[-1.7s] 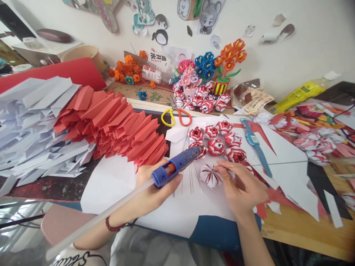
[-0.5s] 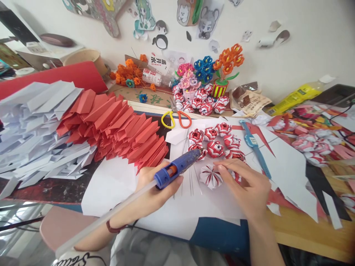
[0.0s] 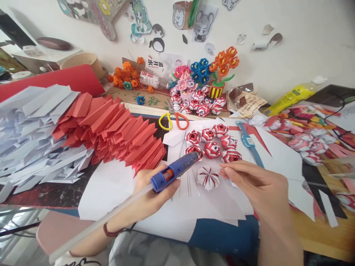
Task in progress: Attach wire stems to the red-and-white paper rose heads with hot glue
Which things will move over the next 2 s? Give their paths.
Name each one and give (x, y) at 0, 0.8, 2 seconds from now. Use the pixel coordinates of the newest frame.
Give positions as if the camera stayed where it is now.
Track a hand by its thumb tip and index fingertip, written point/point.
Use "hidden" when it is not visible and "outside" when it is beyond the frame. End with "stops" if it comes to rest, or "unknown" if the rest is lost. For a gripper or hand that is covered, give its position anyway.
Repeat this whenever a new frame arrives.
blue hot glue gun: (172, 171) (190, 175) (191, 169)
thin wire stem: (244, 166) (275, 168) (272, 168)
left hand: (177, 180)/(173, 185) (194, 183)/(193, 189) (191, 177)/(194, 181)
right hand: (226, 170)/(223, 168) (258, 172)/(247, 170) (250, 166)/(246, 177)

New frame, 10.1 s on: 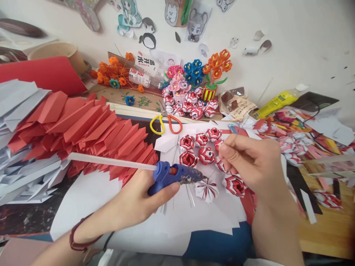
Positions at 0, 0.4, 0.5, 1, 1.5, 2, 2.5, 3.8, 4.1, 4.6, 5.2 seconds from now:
blue hot glue gun: (174, 175) (177, 183) (177, 184) (178, 185) (178, 184) (178, 184) (178, 185) (178, 184) stops
thin wire stem: (236, 136) (228, 139) (228, 139) (228, 141) (226, 141) (225, 142) (226, 143) (245, 140) (251, 140) (255, 140) (256, 141)
left hand: (175, 184)/(168, 190) (176, 192)/(175, 191) (175, 194)/(175, 190) (179, 192)/(173, 196) (181, 191)/(173, 196) (178, 191)/(173, 194) (179, 192)/(172, 196) (179, 193)/(172, 195) (177, 194)/(176, 183) (177, 194)/(171, 194) (176, 193)/(171, 192)
right hand: (219, 146)/(224, 163) (214, 150)/(223, 167) (214, 150)/(222, 167) (216, 153)/(226, 171) (215, 154)/(224, 171) (215, 154)/(222, 170) (217, 154)/(224, 171) (230, 152)/(235, 167) (233, 151)/(237, 165) (236, 150)/(239, 166) (237, 151)/(239, 166)

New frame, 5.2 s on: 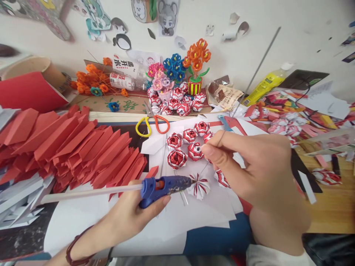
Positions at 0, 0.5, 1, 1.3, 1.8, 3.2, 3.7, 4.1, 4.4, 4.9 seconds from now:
left hand: (163, 195)/(159, 195) (165, 195)/(161, 198) (167, 196)/(160, 204) (166, 195)/(160, 200) (166, 194)/(160, 201) (165, 195)/(162, 196) (167, 197)/(163, 184) (165, 196)/(159, 200) stops
right hand: (206, 146)/(213, 161) (208, 145)/(212, 159) (209, 144)/(214, 158) (211, 144)/(215, 158) (211, 144)/(217, 159) (207, 145)/(214, 156) (209, 146)/(217, 158) (211, 145)/(216, 157) (211, 145)/(216, 158) (213, 143)/(219, 158)

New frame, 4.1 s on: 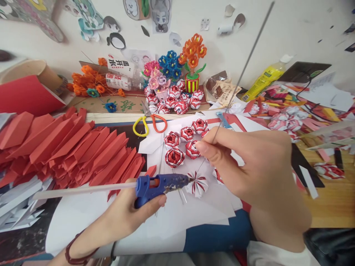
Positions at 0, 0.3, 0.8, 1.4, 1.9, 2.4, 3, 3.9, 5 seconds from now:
thin wire stem: (219, 127) (219, 126) (220, 126) (223, 124) (223, 124) (222, 124) (232, 129) (205, 135) (205, 138)
right hand: (203, 143)/(209, 155) (203, 143)/(210, 156) (205, 140)/(212, 155) (211, 138)/(216, 156) (210, 139)/(216, 156) (209, 139)/(215, 156) (208, 142)/(217, 160) (185, 146)/(197, 160) (186, 149)/(196, 160)

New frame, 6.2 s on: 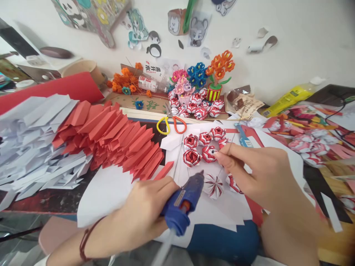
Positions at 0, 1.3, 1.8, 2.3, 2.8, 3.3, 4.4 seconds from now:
blue hot glue gun: hidden (179, 170) (176, 174) (178, 180) (179, 180) hidden hidden
thin wire stem: (231, 143) (241, 149) (241, 148) (241, 147) (245, 149) (246, 152) (202, 160)
right hand: (220, 155)/(225, 165) (229, 161)/(234, 172) (229, 160)/(237, 172) (229, 159)/(236, 172) (232, 162)/(234, 170) (237, 167)/(235, 175) (207, 188)/(223, 174)

